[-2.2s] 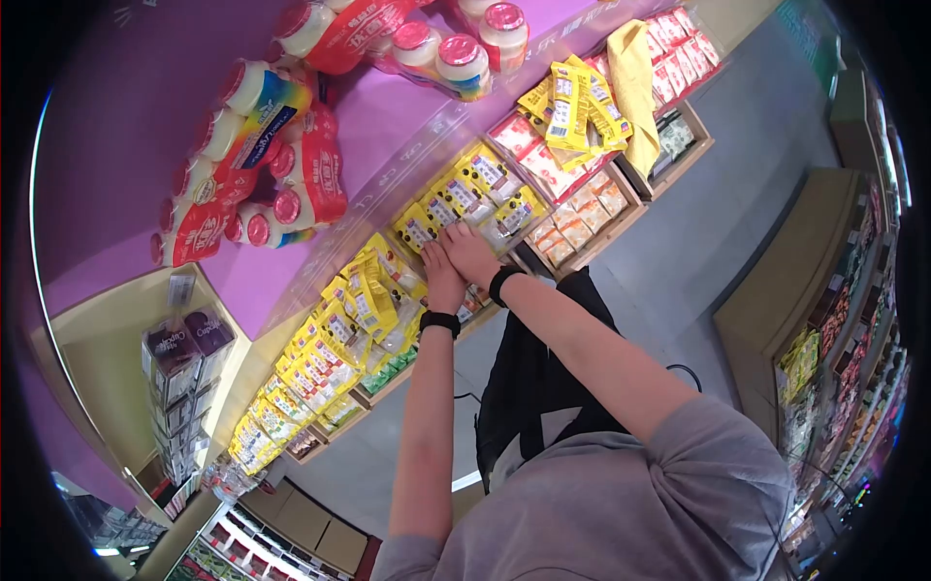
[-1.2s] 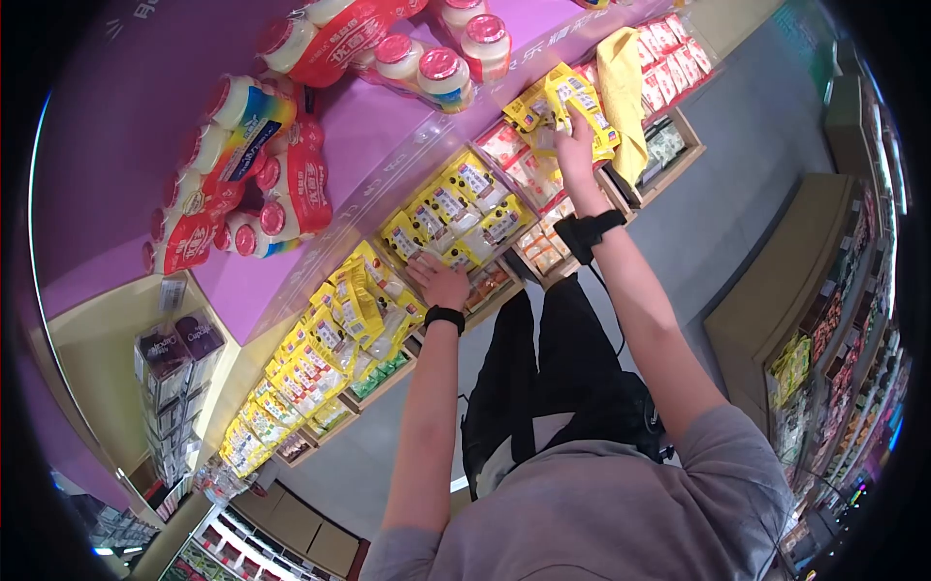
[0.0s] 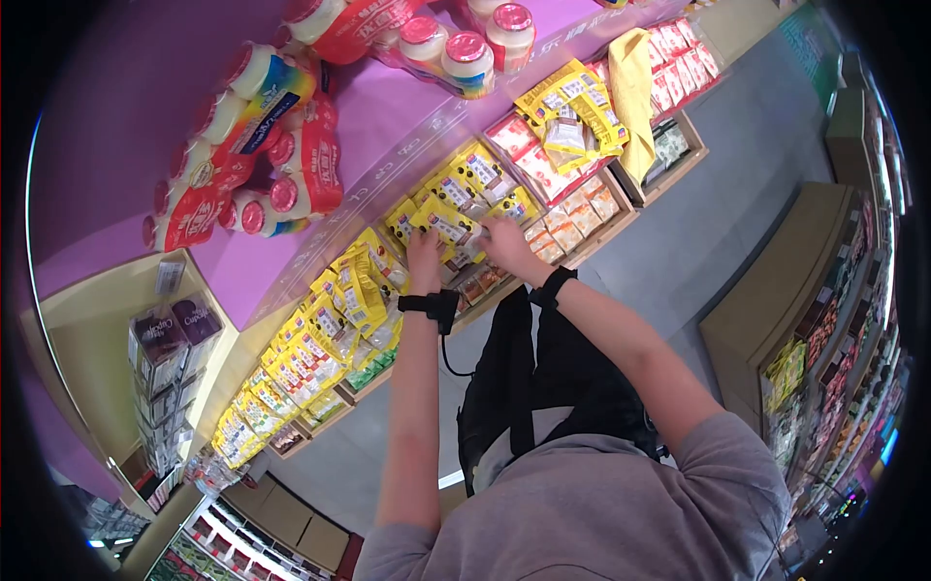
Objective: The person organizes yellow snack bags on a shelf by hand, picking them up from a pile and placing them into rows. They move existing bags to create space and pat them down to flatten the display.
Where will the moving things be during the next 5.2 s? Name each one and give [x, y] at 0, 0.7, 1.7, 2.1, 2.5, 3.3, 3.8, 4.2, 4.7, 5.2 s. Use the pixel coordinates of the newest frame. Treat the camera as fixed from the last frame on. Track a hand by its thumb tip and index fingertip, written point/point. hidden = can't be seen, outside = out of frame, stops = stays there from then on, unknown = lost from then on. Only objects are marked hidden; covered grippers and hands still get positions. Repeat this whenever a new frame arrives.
yellow snack bag: [449, 232] [438, 216] [462, 199] hidden hidden hidden hidden hidden hidden hidden
yellow snack bag: [564, 134] [564, 134] [567, 128] [500, 207] [475, 214] [466, 194] [475, 193] [475, 193] [475, 193] hidden
yellow snack bag: hidden hidden hidden [563, 130] [563, 130] [563, 130] [562, 130] [549, 143] [542, 157] [493, 168]
left hand: [435, 227]/[432, 221] [454, 247]/[425, 229] [483, 252]/[456, 222] [481, 211]/[493, 199] [466, 205]/[463, 192] [484, 205]/[473, 176] [499, 214]/[476, 178] unknown
right hand: [479, 240]/[481, 218] [452, 242]/[441, 215] [550, 151]/[562, 131] [526, 255]/[510, 214] [497, 234]/[492, 210] [491, 202]/[493, 191] [545, 152]/[563, 133] [554, 160]/[573, 144] [536, 203]/[568, 125] [496, 193]/[503, 151]

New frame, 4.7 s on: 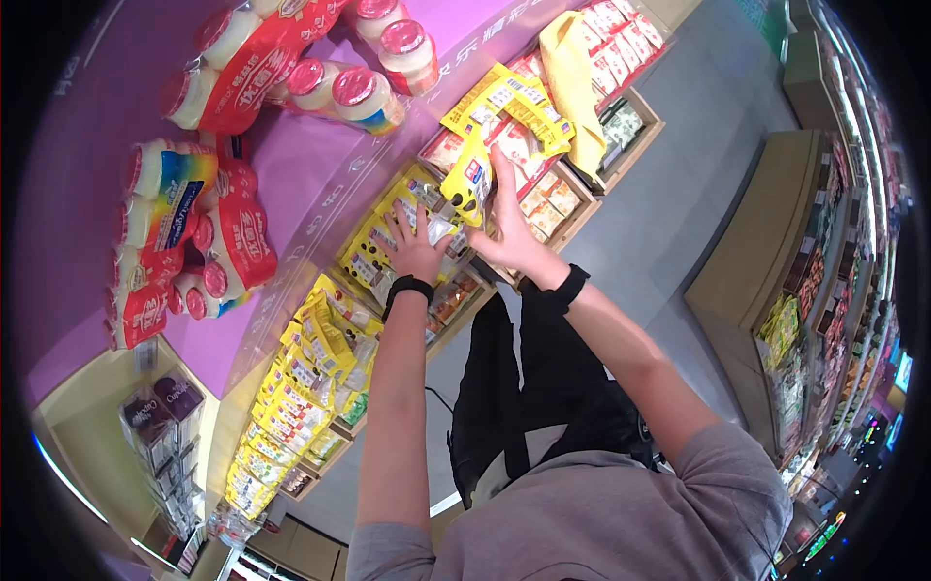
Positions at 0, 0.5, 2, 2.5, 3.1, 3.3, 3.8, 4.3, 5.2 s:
yellow snack bag: [470, 182] [429, 196] stops
yellow snack bag: [538, 119] [538, 119] [543, 111] [546, 139] [572, 302] [514, 324] [467, 340] [423, 341] [410, 296]
left hand: [448, 238]/[419, 206] [448, 245]/[436, 218] [470, 331]/[444, 316] [499, 361]/[475, 358] [573, 321]/[524, 298] [508, 339]/[485, 324] [482, 360]/[460, 337] [418, 378]/[415, 366] [418, 415]/[416, 403]
right hand: [474, 232]/[492, 141] [437, 222]/[436, 176] [539, 154]/[552, 115] [532, 131]/[545, 88] [573, 247]/[556, 267] [533, 280]/[514, 289] [469, 324]/[448, 284] [421, 315]/[414, 309] [417, 293]/[403, 275]

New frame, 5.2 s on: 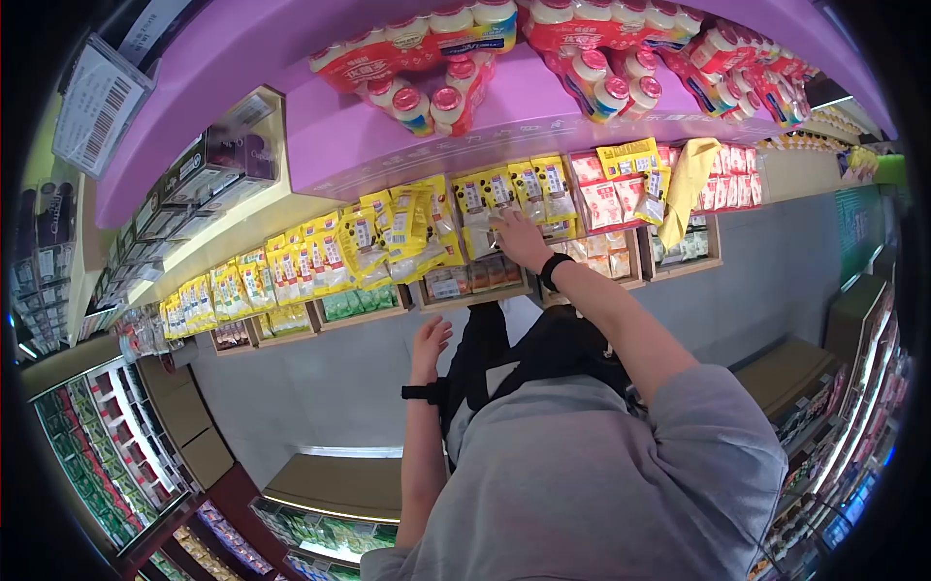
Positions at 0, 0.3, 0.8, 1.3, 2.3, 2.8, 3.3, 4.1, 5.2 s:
yellow snack bag: [653, 192] [653, 192] [657, 191] [656, 202] [600, 280] [553, 243] [539, 217] [546, 216] [550, 221]
left hand: [441, 324]/[442, 317] [445, 324]/[447, 318] [481, 317]/[482, 310] [554, 303]/[553, 295] [596, 292]/[582, 285] [536, 254]/[525, 234] [533, 222]/[514, 193] [529, 224]/[514, 207] [546, 243]/[528, 221]
right hand: [508, 237]/[507, 219] [479, 267]/[484, 237] [637, 204]/[663, 187] [644, 201]/[640, 200] [611, 261]/[604, 260] [571, 234]/[566, 225] [555, 228]/[560, 202] [578, 211]/[572, 194] [579, 212]/[578, 195]

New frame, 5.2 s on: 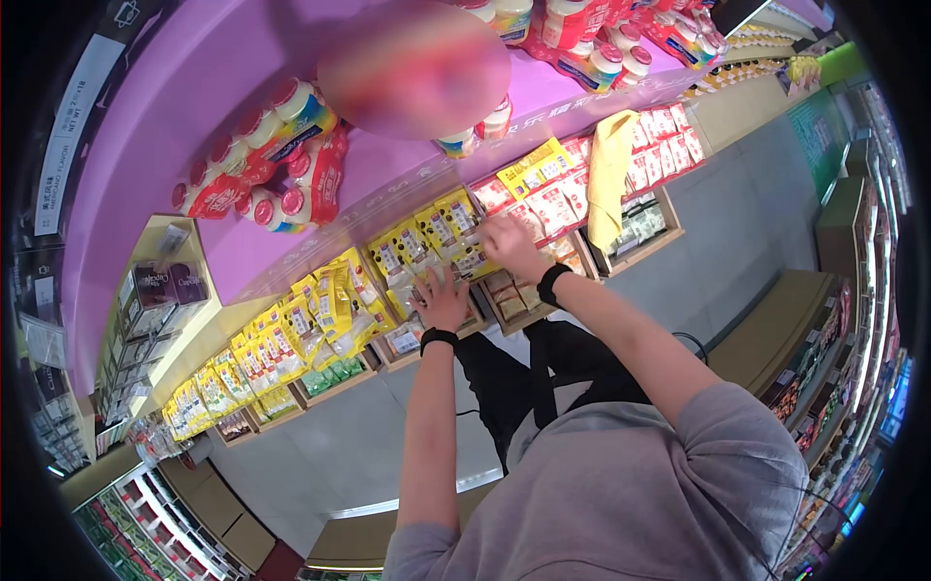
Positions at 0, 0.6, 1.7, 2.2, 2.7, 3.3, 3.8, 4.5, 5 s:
yellow snack bag: [535, 168] [536, 167] [547, 169] [528, 178] [513, 315] [477, 346] [432, 307] [391, 270] [388, 272]
left hand: [466, 285]/[445, 268] [466, 363]/[453, 355] [473, 290]/[456, 280] [479, 345]/[465, 331] [495, 323]/[496, 308] [453, 338]/[455, 343] [414, 319]/[414, 322] [418, 414]/[422, 410] [412, 396]/[410, 390]
right hand: [486, 247]/[480, 230] [520, 178]/[509, 158] [541, 186]/[523, 165] [537, 194]/[518, 171] [499, 298]/[482, 291] [477, 357]/[459, 347] [435, 318]/[427, 316] [392, 299]/[384, 265] [394, 307]/[379, 278]

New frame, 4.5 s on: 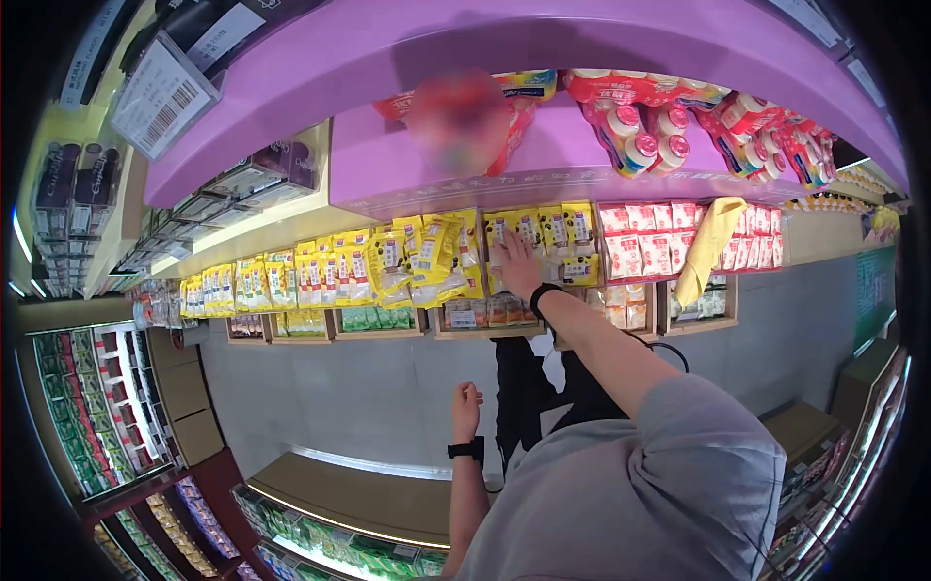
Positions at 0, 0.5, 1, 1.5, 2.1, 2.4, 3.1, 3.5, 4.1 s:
yellow snack bag: [433, 247] [433, 247] [440, 244] [511, 253] [557, 272] [541, 265] [527, 243] stops
left hand: [471, 386]/[472, 385] [474, 368]/[472, 361] [458, 263]/[429, 235] [502, 274]/[496, 254] [547, 276]/[552, 278] [541, 276]/[536, 272] [531, 289]/[519, 261] [513, 285]/[501, 255] [443, 259]/[404, 240]
right hand: [493, 271]/[500, 238] [493, 279]/[489, 247] [514, 298]/[510, 271] [533, 256]/[528, 243] [570, 240]/[559, 242] [542, 269]/[546, 253] [520, 268]/[527, 241] [526, 260]/[531, 231] [544, 291]/[543, 266]

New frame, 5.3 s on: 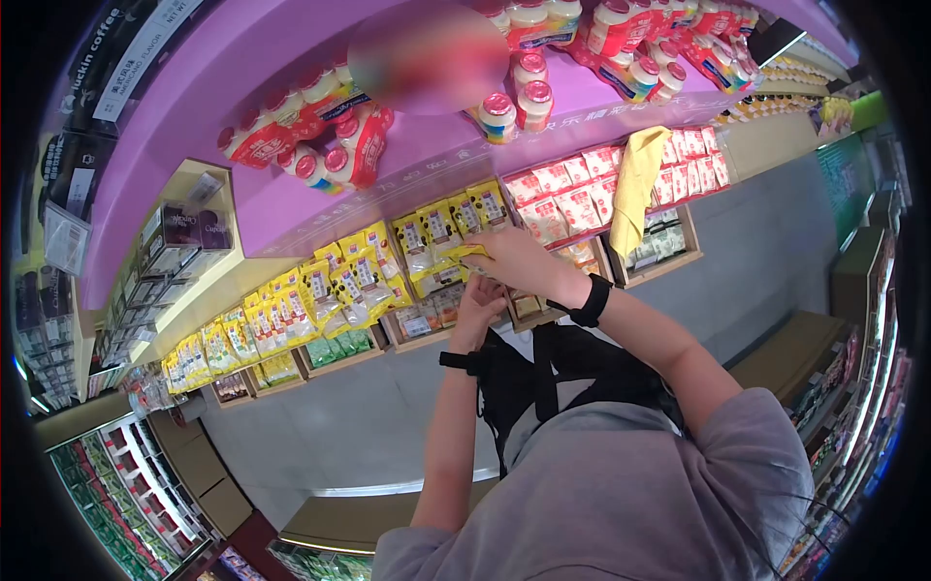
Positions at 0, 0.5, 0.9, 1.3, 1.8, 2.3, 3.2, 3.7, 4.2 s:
yellow snack bag: [471, 261] [475, 270] [468, 235] [467, 219] [461, 217] [465, 210] stops
yellow snack bag: [365, 282] [365, 282] [365, 282] [365, 282] [365, 282] [365, 278] [483, 285] [498, 275] [483, 242]
left hand: [506, 291]/[499, 270] [483, 274]/[485, 266] [457, 256]/[445, 250] [477, 270]/[468, 243] [470, 267]/[451, 237] [382, 280]/[347, 274] [489, 302]/[472, 287] [513, 306]/[517, 288] [502, 277]/[501, 266]
right hand: [469, 260]/[469, 247] [480, 255]/[484, 244] [487, 242]/[480, 222] [489, 231]/[478, 208] [463, 254]/[463, 224] [469, 274]/[461, 242] [476, 252]/[469, 256] [490, 235]/[484, 240] [487, 254]/[499, 220]

